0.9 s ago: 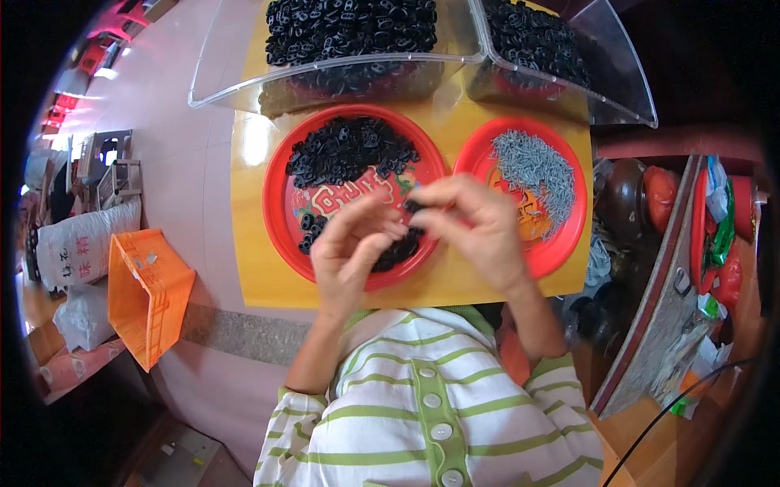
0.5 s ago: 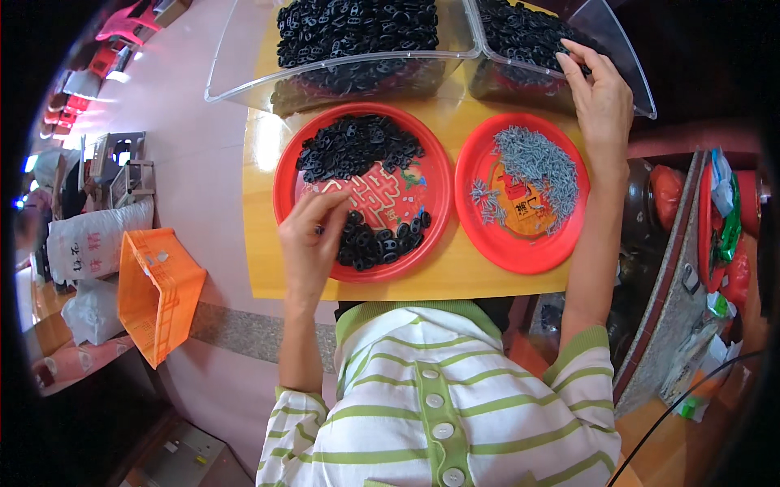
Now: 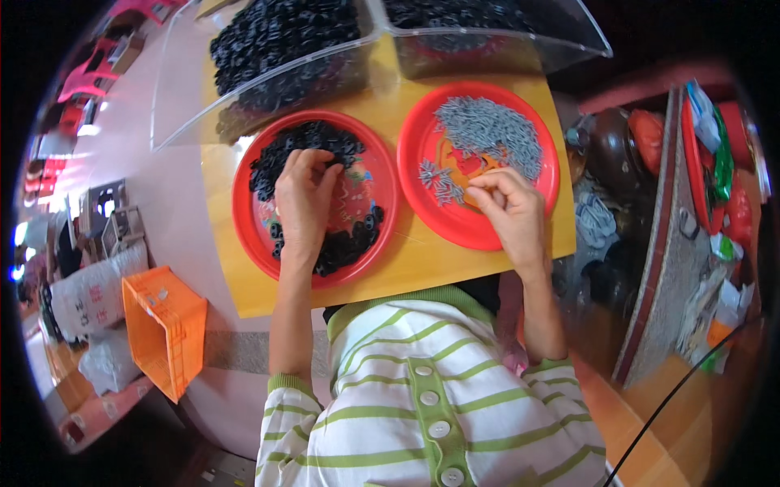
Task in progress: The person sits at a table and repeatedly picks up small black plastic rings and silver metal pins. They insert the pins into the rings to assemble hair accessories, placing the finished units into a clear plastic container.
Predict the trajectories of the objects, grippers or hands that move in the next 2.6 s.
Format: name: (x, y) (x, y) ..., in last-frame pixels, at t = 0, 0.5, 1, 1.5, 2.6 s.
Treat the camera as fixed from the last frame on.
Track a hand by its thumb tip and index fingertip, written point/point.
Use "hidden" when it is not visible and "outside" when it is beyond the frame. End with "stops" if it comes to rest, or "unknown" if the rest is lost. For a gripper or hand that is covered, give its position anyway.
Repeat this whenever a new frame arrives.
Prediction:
red plate of silver pins: (478, 164) (478, 164) (478, 164) (478, 164) (511, 151)
small black plastic ring: (330, 162) (354, 210) (387, 226) (365, 224) (351, 248)
silver metal pin: hidden hidden (453, 190) (393, 209) hidden
left hand: (336, 167)/(328, 157) (355, 215)/(348, 195) (384, 231)/(384, 215) (361, 229)/(361, 220) (351, 254)/(348, 246)
right hand: (477, 192)/(480, 183) (465, 195)/(469, 188) (462, 197)/(460, 188) (404, 208)/(405, 202) (503, 225)/(508, 210)

